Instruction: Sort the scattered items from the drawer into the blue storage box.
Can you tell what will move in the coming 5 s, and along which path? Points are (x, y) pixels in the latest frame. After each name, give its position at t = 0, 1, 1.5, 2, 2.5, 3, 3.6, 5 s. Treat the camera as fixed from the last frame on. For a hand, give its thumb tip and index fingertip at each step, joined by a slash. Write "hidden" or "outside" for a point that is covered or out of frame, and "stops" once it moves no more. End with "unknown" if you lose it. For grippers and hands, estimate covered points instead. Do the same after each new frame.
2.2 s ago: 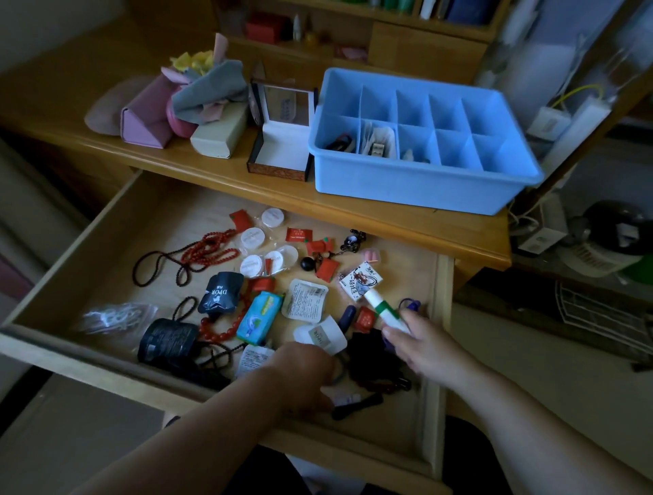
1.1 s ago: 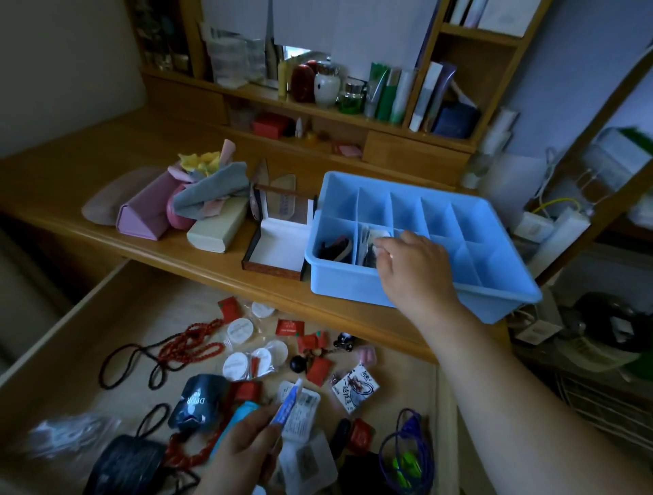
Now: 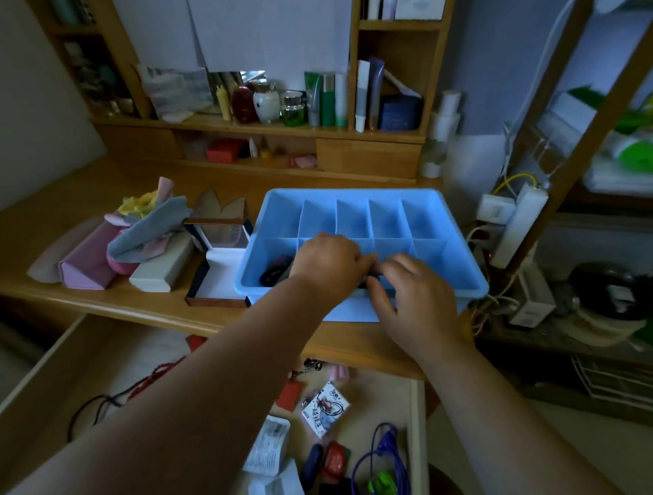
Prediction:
dark spouted pouch with white logo: hidden (228, 438) (236, 448) (255, 415) stops
dark spouted pouch: outside outside outside (122, 464) (132, 457) stops
turquoise packet with green end: outside outside outside (208, 486) outside stops
white square blister pack: outside outside outside outside outside (252, 461) (300, 488) outside
white blister pack with printed text: (267, 445) (288, 453) (308, 447) stops
left hand: (371, 251)/(350, 263) outside/(244, 451) outside/(125, 477) (101, 450)/(111, 436) outside (142, 488)/outside outside/(151, 478) outside
right hand: (372, 275)/(375, 280) outside outside (240, 470)/(252, 445) outside (272, 461)/(269, 462) (318, 487)/(319, 481) outside

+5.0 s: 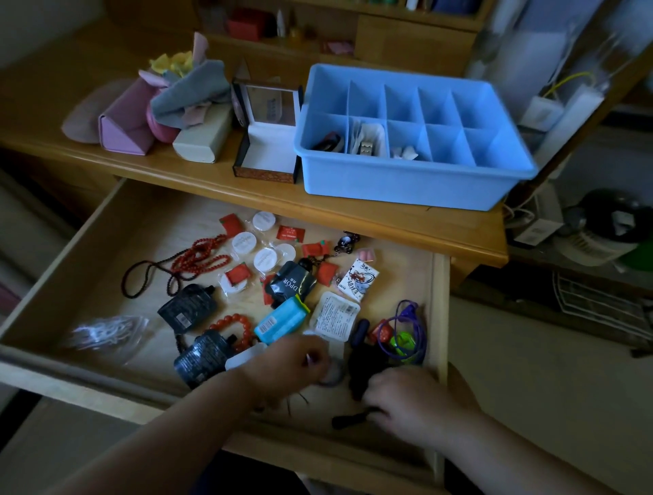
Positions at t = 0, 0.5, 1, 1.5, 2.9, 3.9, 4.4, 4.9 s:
gray-blue hair tie: (330, 371) (329, 343) (328, 314) (339, 97) hidden hidden hidden hidden
long black hair clip: (353, 419) (351, 403) (331, 353) (313, 79) hidden hidden hidden hidden
long black hair clip: hidden hidden hidden hidden (380, 405) (343, 285) (316, 234) (363, 206)
black fabric scrunchie: (367, 366) (367, 366) hidden hidden (380, 292) (356, 325) (314, 282) (343, 239)
purple lanyard cord: (404, 330) (404, 330) (404, 330) hidden (396, 300) (375, 337) (370, 347) (370, 347)
left hand: (327, 365)/(324, 369) (297, 323)/(300, 322) (329, 351)/(334, 337) (317, 90)/(332, 97) (365, 397)/(365, 376) (336, 322)/(321, 318) (296, 272)/(286, 267) (332, 249)/(335, 245)
right hand: (366, 412)/(366, 404) (361, 403)/(360, 392) (339, 351)/(340, 350) (364, 319)/(365, 316) (383, 298)/(380, 297) (370, 345)/(357, 320) (353, 311)/(349, 301) (336, 224)/(327, 217)

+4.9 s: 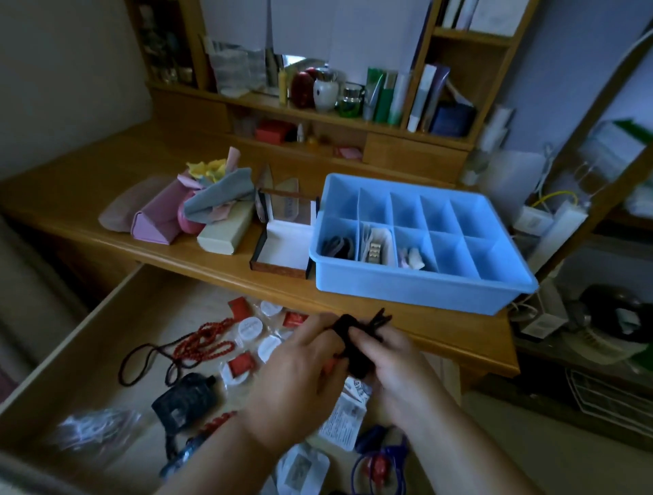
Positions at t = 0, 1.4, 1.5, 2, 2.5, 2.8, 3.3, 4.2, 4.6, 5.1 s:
black fabric scrunchie: (353, 345) (337, 244) stops
purple lanyard cord: (383, 463) (386, 482) (382, 486) (385, 455) (389, 423) (358, 404) (386, 411) (334, 446) (327, 382) (299, 464)
left hand: (344, 360)/(346, 356) (379, 445)/(386, 424) (371, 438)/(377, 418) (343, 427)/(351, 415) (316, 400)/(311, 357) (332, 405)/(343, 392) (304, 376)/(320, 383) (253, 389)/(263, 381) (213, 377)/(222, 384) (298, 424)/(294, 334)
right hand: (347, 330)/(338, 324) (410, 432)/(407, 425) (389, 454)/(397, 442) (393, 413)/(386, 415) (382, 336)/(374, 334) (383, 297)/(374, 295) (399, 314)/(391, 310) (413, 317)/(402, 322) (451, 289)/(448, 294) (365, 226)/(356, 248)

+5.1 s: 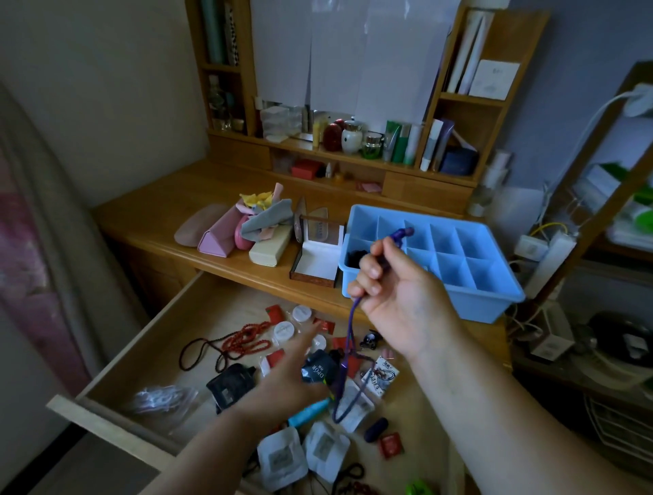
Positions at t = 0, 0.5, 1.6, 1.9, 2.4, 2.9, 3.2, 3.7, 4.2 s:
purple lanyard cord: (347, 350) (369, 339) (340, 369) (347, 342) (360, 324) (349, 336) (374, 351) (404, 330) (444, 269)
left hand: (330, 388)/(328, 323) (341, 351)/(342, 355) (343, 297)/(347, 303) (342, 305)/(343, 313) (355, 298)/(357, 306) (306, 309)/(312, 313) (355, 377)/(358, 387) (423, 339)/(415, 308) (455, 268)/(466, 241)
right hand: (382, 239)/(376, 251) (434, 297)/(425, 305) (347, 342)/(321, 350) (319, 373)/(317, 357) (325, 348)/(341, 344) (348, 342)/(349, 362) (388, 312)/(369, 318) (415, 292)/(391, 305) (458, 243)/(455, 264)

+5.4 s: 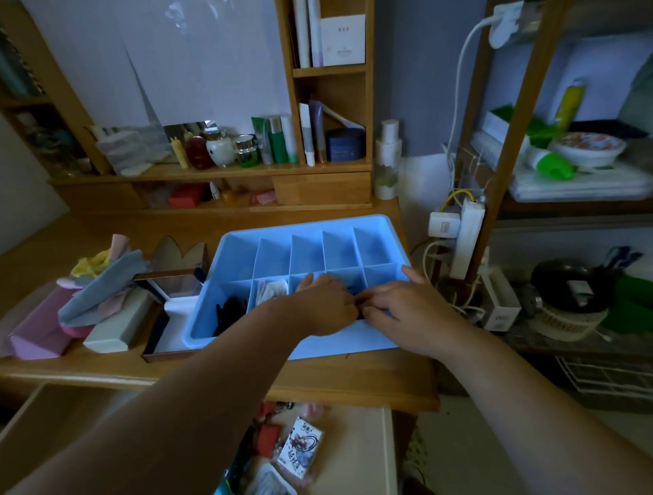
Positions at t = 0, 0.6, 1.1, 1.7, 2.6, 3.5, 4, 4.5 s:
bright green plastic sharpener: outside outside outside outside outside outside outside (285, 483)
left hand: (350, 301)/(345, 307) (344, 303)/(331, 321) (346, 302)/(342, 314) (353, 316)/(330, 331) outside outside stops
right hand: (361, 301)/(351, 311) (340, 312)/(352, 317) (341, 312)/(362, 327) (347, 328)/(358, 324) outside (316, 342)/(322, 345) outside outside/(272, 470)

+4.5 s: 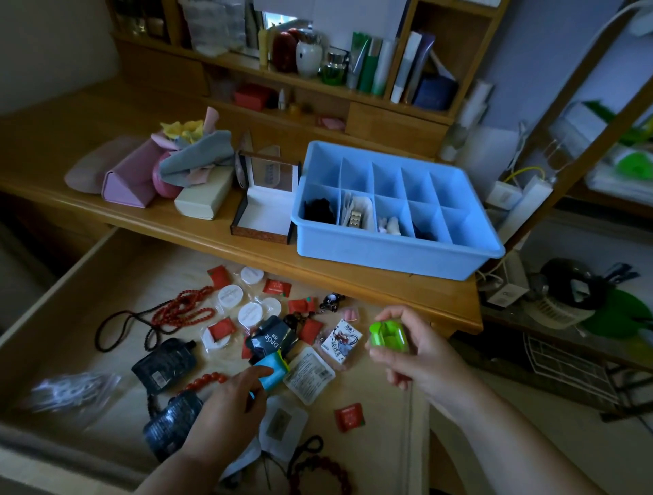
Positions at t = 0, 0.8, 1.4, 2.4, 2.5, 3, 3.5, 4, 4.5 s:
white square blister pack: (243, 458) (243, 458) (243, 458) (231, 444) (231, 443) (288, 374) (423, 289) (454, 223) (454, 222)
white square blister pack: (283, 427) (283, 427) (289, 436) (341, 405) (340, 406) (369, 355) (438, 296) (489, 220) (474, 230)
bright green plastic sharpener: (389, 337) (427, 222) stops
left hand: (264, 392)/(274, 370) (262, 396)/(273, 372) (284, 452)/(301, 393) (237, 430)/(224, 388) (234, 450)/(221, 388) (277, 388)/(268, 388) (423, 294)/(413, 276) (452, 236)/(456, 221) (462, 237)/(461, 208)
right hand: (365, 358)/(373, 329) (429, 220)/(431, 204) (334, 435)/(328, 417) (337, 389)/(332, 379) (337, 401)/(331, 384) (376, 351)/(365, 337) (447, 289)/(415, 273) (482, 207)/(501, 187) (464, 238)/(467, 212)

